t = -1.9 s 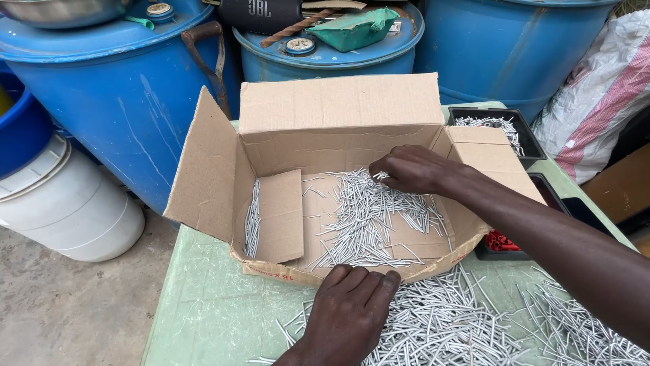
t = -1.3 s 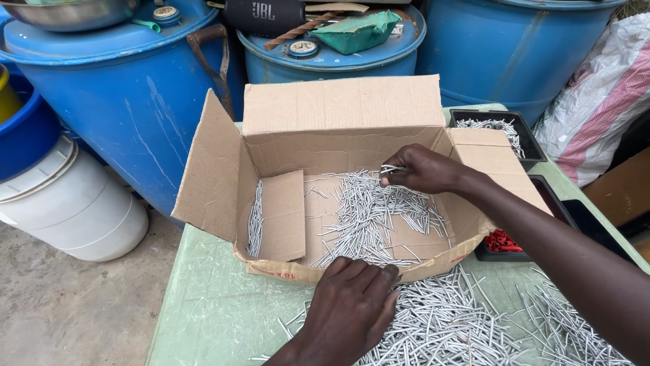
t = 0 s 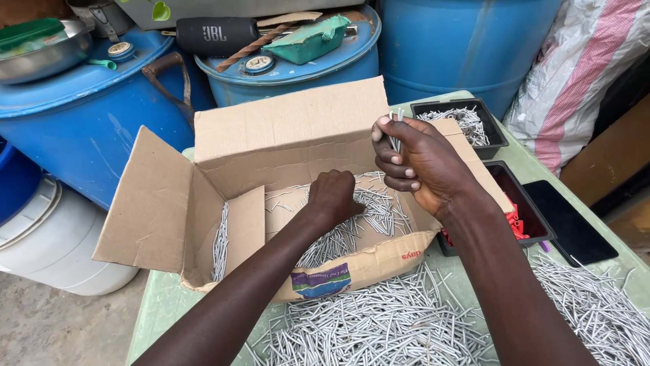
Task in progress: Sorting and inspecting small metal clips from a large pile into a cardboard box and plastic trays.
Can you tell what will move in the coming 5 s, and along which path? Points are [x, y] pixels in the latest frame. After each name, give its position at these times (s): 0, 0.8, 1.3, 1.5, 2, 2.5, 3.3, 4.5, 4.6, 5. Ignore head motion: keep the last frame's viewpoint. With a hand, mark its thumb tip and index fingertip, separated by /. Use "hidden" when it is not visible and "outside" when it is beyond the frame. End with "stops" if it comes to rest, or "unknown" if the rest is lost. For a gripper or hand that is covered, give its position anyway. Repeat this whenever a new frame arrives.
bunch of grey metal clips: [395, 132] [376, 154] [373, 156] [373, 155] [376, 147] [382, 146] [384, 143] [395, 139] [401, 133] [464, 119]
left hand: [358, 207]/[348, 195] [346, 173]/[349, 168] [353, 145]/[353, 142] [349, 147]/[351, 144] [350, 148]/[356, 149] [361, 149]/[366, 162] [367, 152]/[368, 167] [363, 149]/[359, 141] [371, 152]/[367, 142] [349, 162]/[351, 157]
right hand: [379, 118]/[369, 134] [362, 160]/[356, 170] [348, 162]/[350, 163] [357, 156]/[354, 171] [368, 151]/[361, 167] [362, 151]/[357, 154] [362, 145]/[359, 153] [368, 136]/[363, 140] [375, 128]/[365, 134] [460, 82]/[455, 103]

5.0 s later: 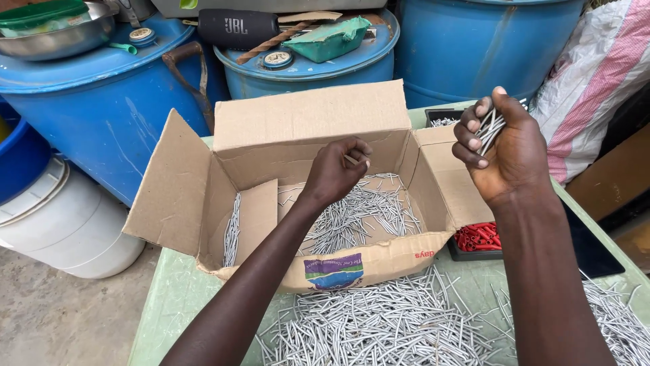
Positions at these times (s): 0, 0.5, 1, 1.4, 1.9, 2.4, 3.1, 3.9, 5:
bunch of grey metal clips: [492, 127] [513, 106] [521, 110] [465, 134] [429, 140] [430, 144] [416, 148] [382, 173] [495, 114]
left hand: [368, 162]/[370, 157] [383, 222]/[399, 201] [371, 200]/[391, 191] [379, 178]/[381, 172] [369, 137]/[370, 131] [392, 149]/[390, 139] [377, 152]/[376, 144] [369, 134]/[375, 109] [392, 207]/[399, 206]
right hand: [491, 90]/[484, 110] [500, 79]/[475, 85] [503, 80]/[476, 92] [444, 109]/[422, 122] [403, 142]/[391, 137] [395, 137]/[392, 133] [381, 142]/[378, 141] [380, 139]/[368, 154] [479, 75]/[479, 109]

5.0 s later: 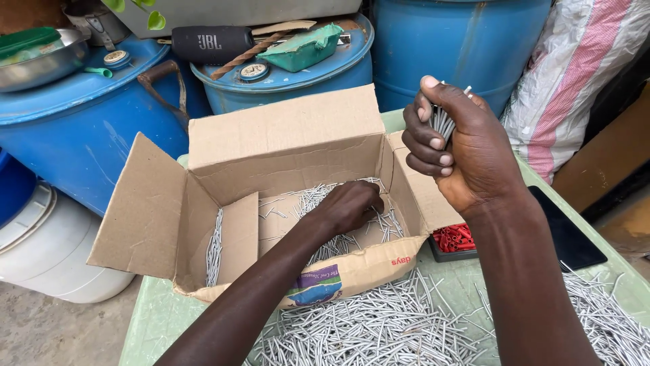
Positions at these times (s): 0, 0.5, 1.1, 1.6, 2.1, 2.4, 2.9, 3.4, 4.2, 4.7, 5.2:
bunch of grey metal clips: [443, 120] [414, 132] [417, 125] [430, 131] [375, 157] [400, 152] [414, 144] [389, 145] [367, 166] hidden hidden
left hand: [372, 213]/[379, 211] [355, 160]/[359, 154] [368, 172]/[368, 167] [346, 183]/[351, 159] [357, 133]/[356, 112] [352, 207]/[361, 198] [348, 203]/[354, 201] [347, 155]/[345, 151] [342, 134]/[351, 129] [334, 271]/[333, 247] [338, 294]/[336, 257]
right hand: [423, 82]/[427, 116] [385, 123]/[377, 144] [384, 115]/[377, 133] [429, 100]/[426, 114] [358, 134]/[350, 151] [384, 121]/[367, 126] [398, 120]/[383, 120] [365, 140]/[359, 159] [350, 138]/[341, 153] outside/[339, 341] [345, 214]/[346, 210]

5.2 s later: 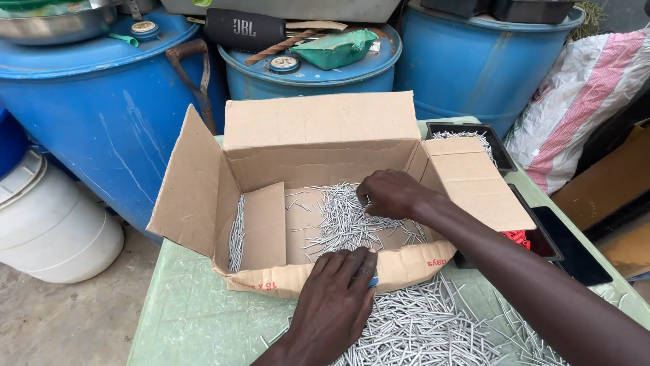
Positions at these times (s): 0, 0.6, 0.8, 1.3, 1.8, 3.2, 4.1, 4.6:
left hand: [375, 289]/[375, 253] [359, 293]/[372, 281] [366, 300]/[373, 294] [375, 300]/[370, 308] [371, 301]/[368, 308] [363, 307]/[363, 304] [374, 303]/[377, 290] [374, 209]/[379, 207]
right hand: [370, 214]/[372, 209] [365, 221]/[371, 220] [367, 239]/[350, 231] [369, 200]/[377, 206] [365, 230]/[373, 216] [370, 232]/[373, 220] [362, 207]/[367, 212] [371, 184]/[368, 184]

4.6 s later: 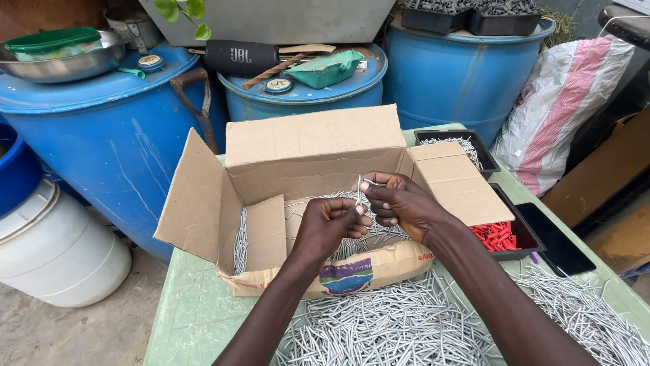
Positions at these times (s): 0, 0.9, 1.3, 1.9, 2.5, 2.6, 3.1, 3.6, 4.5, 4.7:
few grey metal clips: [362, 189] [393, 190] [382, 277] hidden hidden hidden hidden hidden hidden hidden
left hand: [363, 210]/[368, 209] [352, 189]/[366, 196] [358, 238]/[362, 244] [313, 219]/[316, 231] [299, 226]/[300, 223] [303, 225]/[304, 224] [309, 239]/[311, 231] [311, 239]/[308, 234] [332, 208]/[335, 190] [331, 201]/[332, 188]
right hand: [359, 188]/[357, 189] [385, 164]/[381, 181] [380, 285]/[395, 291] [392, 328]/[350, 311] [341, 266]/[310, 243] [341, 259]/[319, 242] [354, 217]/[340, 198] [338, 222]/[336, 223] [347, 200]/[331, 194] [343, 204]/[331, 202]

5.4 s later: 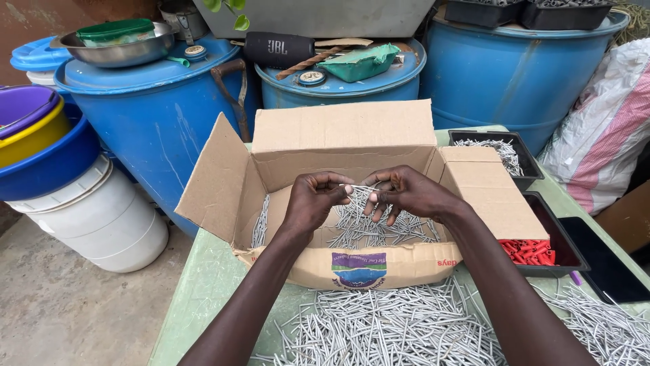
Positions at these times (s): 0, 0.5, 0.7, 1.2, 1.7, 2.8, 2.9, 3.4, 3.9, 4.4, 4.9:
small bunch of grey metal clips: [363, 189] [392, 186] [389, 187] [381, 198] [369, 202] [418, 165] [417, 167] [410, 177] [415, 168] [412, 174] [403, 174]
left hand: [353, 190]/[353, 181] [344, 190]/[348, 180] [352, 197]/[355, 186] [357, 209]/[364, 197] [362, 206]/[365, 191] [335, 213]/[337, 212] [336, 213]/[341, 217] [358, 194]/[366, 191] [351, 223]/[345, 218] [351, 209]/[358, 202] [365, 192]/[362, 182]
right hand: [370, 200]/[357, 190] [392, 173]/[383, 155] [386, 173]/[379, 172] [381, 189]/[367, 188] [367, 206]/[354, 205] [415, 135]/[402, 153] [417, 133]/[398, 154] [393, 166]/[391, 166] [408, 145]/[405, 155] [395, 156]/[401, 174] [374, 187]/[367, 189]

